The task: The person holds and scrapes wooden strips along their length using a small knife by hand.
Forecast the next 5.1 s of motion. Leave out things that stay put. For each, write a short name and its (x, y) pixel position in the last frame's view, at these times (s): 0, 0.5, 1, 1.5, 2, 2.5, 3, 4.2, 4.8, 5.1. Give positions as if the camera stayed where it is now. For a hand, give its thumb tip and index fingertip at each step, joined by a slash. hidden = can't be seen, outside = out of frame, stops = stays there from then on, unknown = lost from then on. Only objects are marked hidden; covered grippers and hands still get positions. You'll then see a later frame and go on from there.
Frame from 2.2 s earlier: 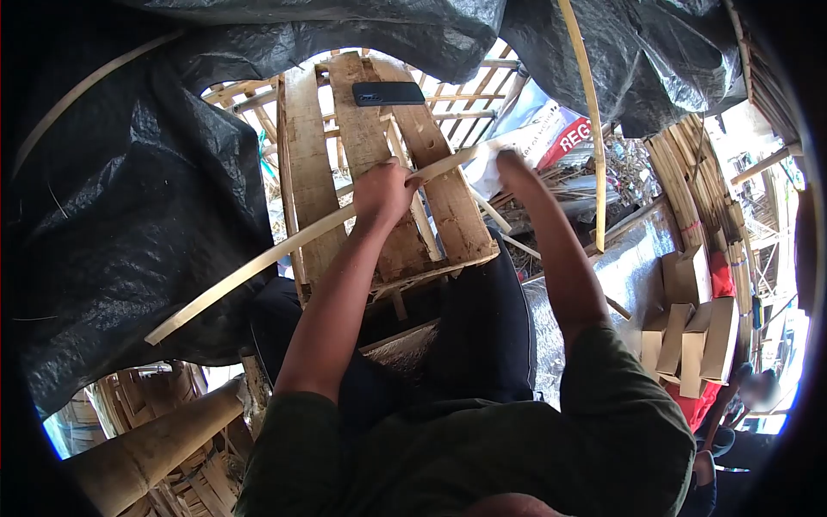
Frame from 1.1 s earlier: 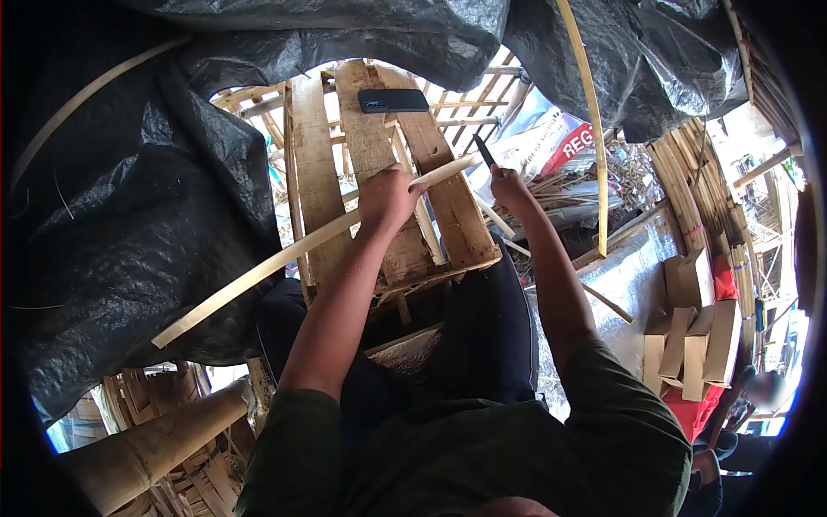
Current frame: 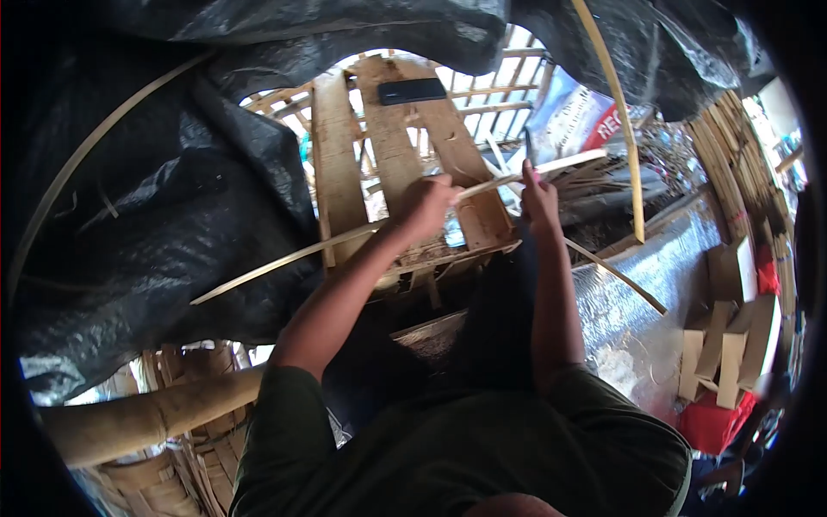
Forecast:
small knife with pink handle: (532, 163) (542, 172) (542, 180) (559, 176) (558, 175) (534, 186) (550, 172) (551, 162) (532, 168) (518, 172)
left hand: (454, 198)/(459, 192) (359, 156)/(363, 140) (389, 243)/(386, 232) (412, 230)/(395, 224) (418, 229)/(396, 229) (421, 228)/(397, 229) (436, 213)/(413, 213) stops
right hand: (524, 166)/(518, 182) (526, 175)/(527, 194) (529, 185)/(526, 197) (556, 179)/(549, 189) (556, 176)/(554, 195) (545, 189)/(545, 207) (550, 178)/(547, 189) (542, 164)/(537, 182) (529, 171)/(532, 185) (526, 172)/(526, 189)

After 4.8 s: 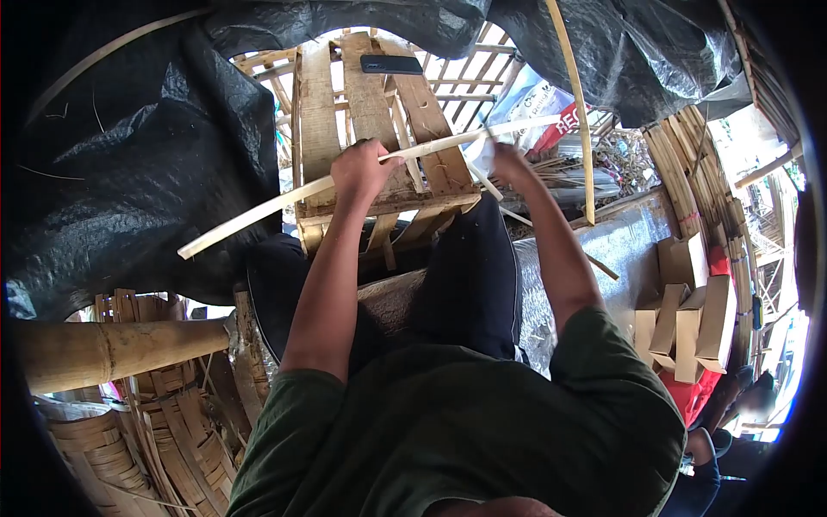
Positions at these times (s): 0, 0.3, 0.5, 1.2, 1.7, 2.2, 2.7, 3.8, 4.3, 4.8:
small knife with pink handle: (492, 140) (480, 140) (502, 139) (473, 142) (492, 138) (463, 146) (453, 146) (437, 140) (513, 123) (474, 130)
right hand: (490, 141)/(491, 155) (487, 140)/(486, 156) (488, 144)/(493, 159) (484, 154)/(482, 166) (487, 146)/(488, 160) (472, 150)/(479, 168) (463, 153)/(465, 169) (436, 143)/(435, 158) (510, 130)/(510, 134) (485, 129)/(482, 147)

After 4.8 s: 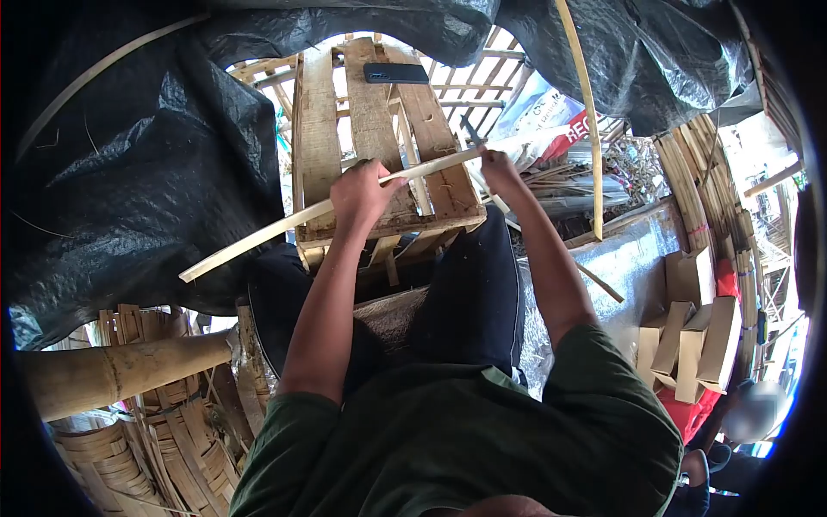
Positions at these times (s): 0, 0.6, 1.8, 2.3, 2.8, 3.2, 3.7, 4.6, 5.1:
long pale bamboo strip: (376, 184) (379, 184) (382, 182) (381, 184) (387, 183) (390, 180) stops
small knife with pink handle: (479, 145) (500, 144) (513, 143) (515, 149) (521, 147) (509, 148) (524, 146) (496, 145) (519, 148)
right hand: (491, 145)/(488, 163) (497, 144)/(505, 164) (507, 141)/(506, 159) (519, 149)/(518, 165) (521, 150)/(520, 165) (515, 150)/(515, 164) (529, 148)/(527, 164) (497, 148)/(494, 164) (519, 155)/(513, 164)

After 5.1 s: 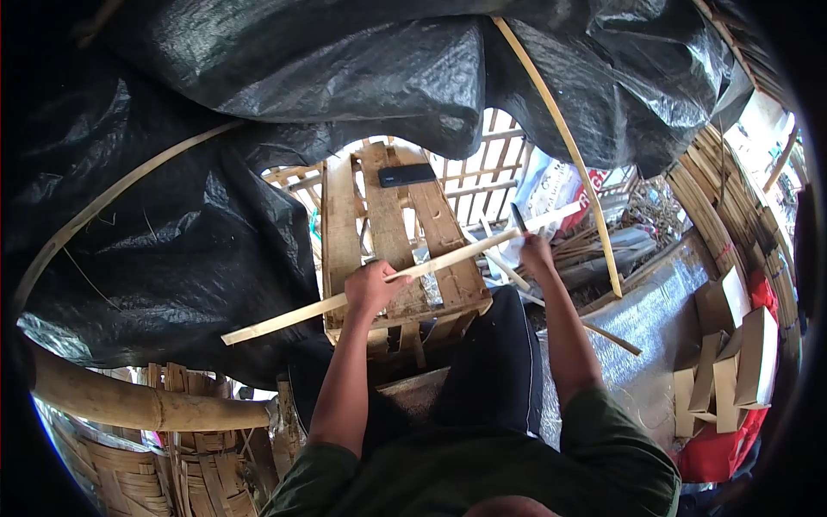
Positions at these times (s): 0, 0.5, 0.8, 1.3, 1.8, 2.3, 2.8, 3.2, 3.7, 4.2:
small knife with pink handle: (522, 227) (519, 236) (505, 241) (512, 231) (502, 238) (511, 226) (447, 240) (465, 225) (450, 229) (515, 223)
right hand: (522, 235)/(518, 244) (515, 236)/(513, 252) (504, 242)/(504, 260) (506, 237)/(508, 248) (494, 236)/(498, 245) (503, 227)/(517, 235) (458, 246)/(455, 240) (469, 225)/(478, 226) (456, 228)/(467, 228) (514, 229)/(520, 234)

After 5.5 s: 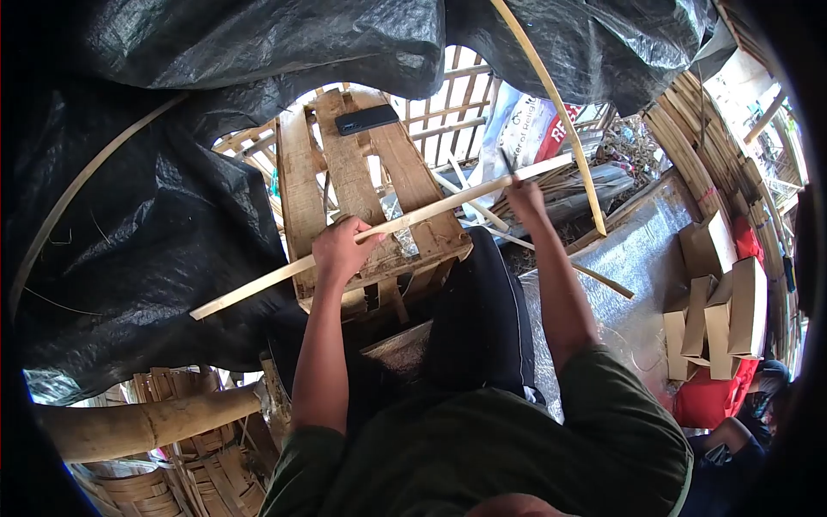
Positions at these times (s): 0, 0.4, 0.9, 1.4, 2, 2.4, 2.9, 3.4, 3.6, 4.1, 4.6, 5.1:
small knife with pink handle: (513, 174) (499, 177) (518, 178) (526, 176) (503, 183) (520, 181) (507, 183) (492, 181) (491, 183) (491, 182) (504, 184) (507, 176)
right hand: (502, 180)/(502, 197) (504, 176)/(506, 188) (521, 182)/(514, 188) (510, 182)/(506, 195) (510, 187)/(505, 200) (510, 182)/(505, 196) (505, 187)/(504, 199) (500, 181)/(497, 196) (499, 183)/(498, 196) (497, 186)/(495, 199) (514, 185)/(511, 201) (503, 178)/(506, 197)

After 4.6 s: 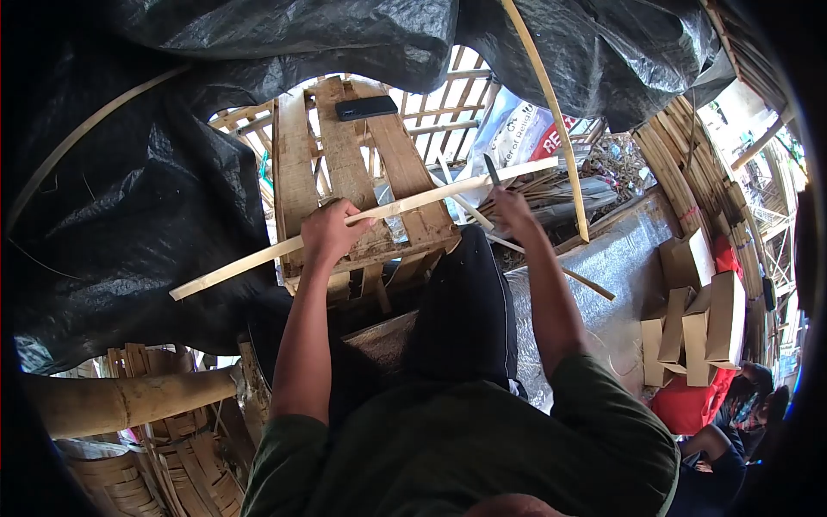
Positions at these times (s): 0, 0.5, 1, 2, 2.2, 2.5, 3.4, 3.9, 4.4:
long pale bamboo strip: (370, 216) (375, 214) (395, 211) (396, 200) (395, 202) (389, 205) (384, 206) (366, 216) (361, 219)
small knife with pink handle: (496, 182) (499, 174) (491, 176) (501, 166) (470, 175) (495, 185) (503, 197) (501, 164) (500, 163)
left hand: (374, 221)/(353, 218) (372, 220)/(354, 219) (400, 208)/(387, 200) (447, 190)/(430, 188) (446, 187)/(427, 187) (445, 189)/(430, 188) (440, 190)/(430, 187) stops
right hand: (505, 184)/(501, 199) (495, 176)/(497, 194) (478, 179)/(480, 189) (495, 168)/(495, 184) (481, 172)/(481, 186) (503, 188)/(493, 204) (506, 202)/(492, 211) (497, 168)/(496, 186) (488, 167)/(488, 180)

